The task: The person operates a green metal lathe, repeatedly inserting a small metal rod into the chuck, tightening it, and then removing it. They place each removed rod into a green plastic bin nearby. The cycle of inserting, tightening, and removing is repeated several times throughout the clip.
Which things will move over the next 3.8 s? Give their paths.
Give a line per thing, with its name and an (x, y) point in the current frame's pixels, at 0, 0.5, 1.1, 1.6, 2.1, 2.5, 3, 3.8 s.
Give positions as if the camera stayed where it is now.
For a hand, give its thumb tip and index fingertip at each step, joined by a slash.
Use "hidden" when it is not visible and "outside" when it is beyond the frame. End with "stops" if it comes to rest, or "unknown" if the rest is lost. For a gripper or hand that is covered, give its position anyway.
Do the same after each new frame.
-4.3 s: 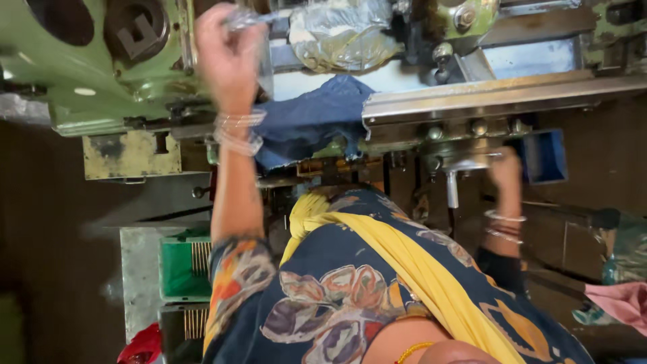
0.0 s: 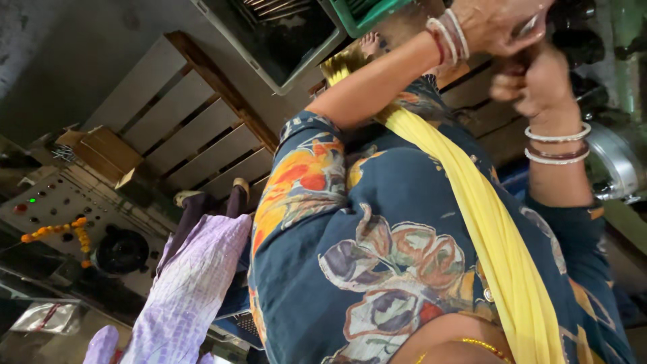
small metal driving clamp: (526, 26) (472, 7) outside outside outside outside outside outside
small metal wrench: hidden (542, 59) (596, 78) outside outside outside outside outside
left hand: (538, 40)/(543, 20) outside outside outside outside outside outside outside
right hand: (526, 33)/(520, 62) (558, 51)/(542, 65) (592, 76)/(584, 79) outside outside outside outside outside

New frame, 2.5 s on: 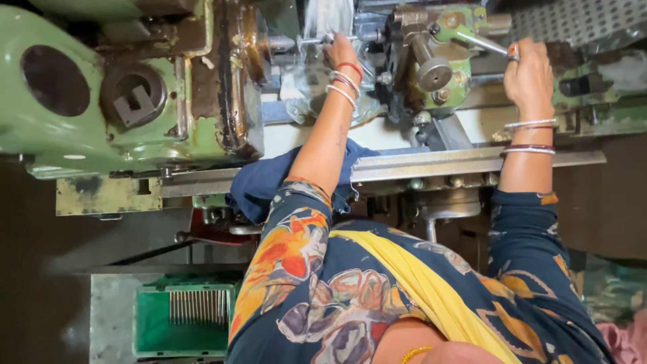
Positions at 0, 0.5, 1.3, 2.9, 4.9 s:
small metal driving clamp: (300, 43) hidden hidden hidden (165, 177)
small metal wrench: (513, 53) (512, 58) (517, 58) (502, 75) hidden
tailstock lever with black knob: (483, 43) (482, 47) (486, 47) (481, 56) hidden
thin steel rod: (315, 41) (357, 58) (358, 58) (343, 49) (181, 172)
left hand: (330, 16)/(332, 32) (321, 17)/(328, 28) (317, 21)/(321, 29) (301, 28)/(311, 34) (184, 173)/(175, 169)
right hand: (515, 54)/(512, 45) (516, 59)/(514, 54) (520, 62)/(516, 55) (507, 72)/(507, 68) (432, 216)/(426, 211)

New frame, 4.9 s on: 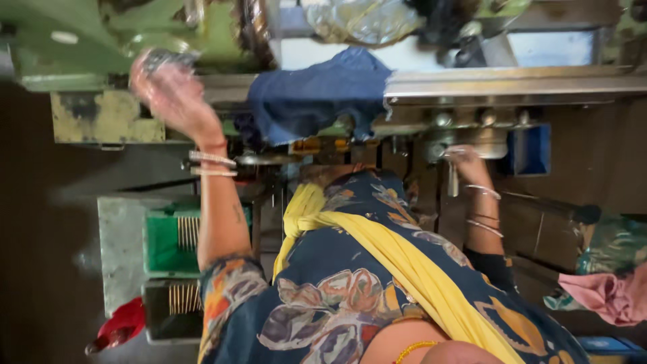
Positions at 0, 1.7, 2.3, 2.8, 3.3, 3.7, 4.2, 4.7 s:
small metal driving clamp: (162, 63) hidden hidden hidden (215, 253) (279, 189) (279, 183) (290, 215)
small metal wrench: hidden hidden hidden (365, 132) (326, 164) (294, 189) hidden hidden
thin steel rod: hidden hidden hidden hidden hidden (279, 228) (266, 213) (251, 195)
right hand: (451, 148)/(444, 143) (289, 176)/(301, 184) (340, 130)/(338, 123) (366, 126)/(366, 129) (335, 167)/(341, 174) (297, 184)/(294, 191) (290, 174)/(290, 183) (294, 204)/(306, 217)

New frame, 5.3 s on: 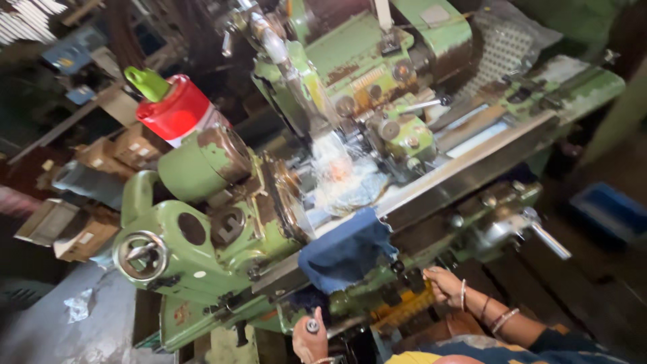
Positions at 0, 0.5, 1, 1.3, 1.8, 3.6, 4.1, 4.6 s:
small metal driving clamp: (312, 326) (308, 317) (308, 317) (310, 321) (313, 324) (329, 301) (328, 211) (326, 141)
thin steel rod: hidden (330, 155) (330, 155) (330, 155) (330, 155) (330, 155) (330, 155) (350, 143)
thin steel rod: (312, 326) (308, 317) (308, 317) (310, 321) (313, 324) (329, 301) (336, 208) (342, 136)
left hand: (319, 306)/(313, 322) (313, 295)/(308, 315) (314, 293)/(309, 306) (317, 297)/(311, 314) (318, 303)/(313, 323) (334, 284)/(329, 298) (306, 144)/(317, 163) (322, 125)/(329, 133)
right hand: (416, 265)/(419, 276) (388, 269)/(393, 277) (389, 269)/(394, 279) (392, 274)/(397, 283) (397, 280)/(402, 290) (398, 280)/(401, 285) unknown

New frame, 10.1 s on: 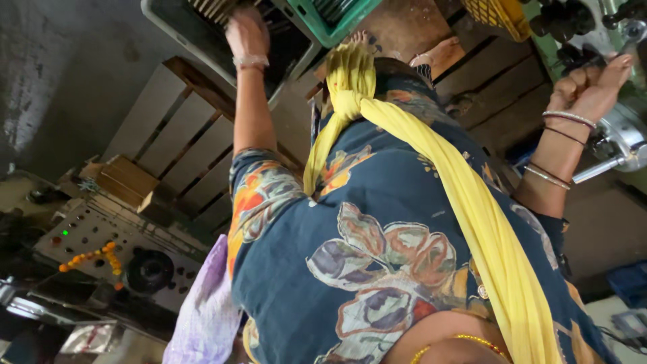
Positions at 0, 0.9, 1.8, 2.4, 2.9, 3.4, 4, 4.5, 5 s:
small metal wrench: (629, 42) outside hidden (541, 39) (562, 48) (586, 53) outside outside outside
left hand: (259, 16)/(255, 17) outside (563, 13)/outside outside outside outside unknown
right hand: (632, 55)/(614, 60) outside outside/(527, 13) (564, 21)/(547, 41) (568, 44)/(554, 50) (572, 48)/(565, 48) unknown

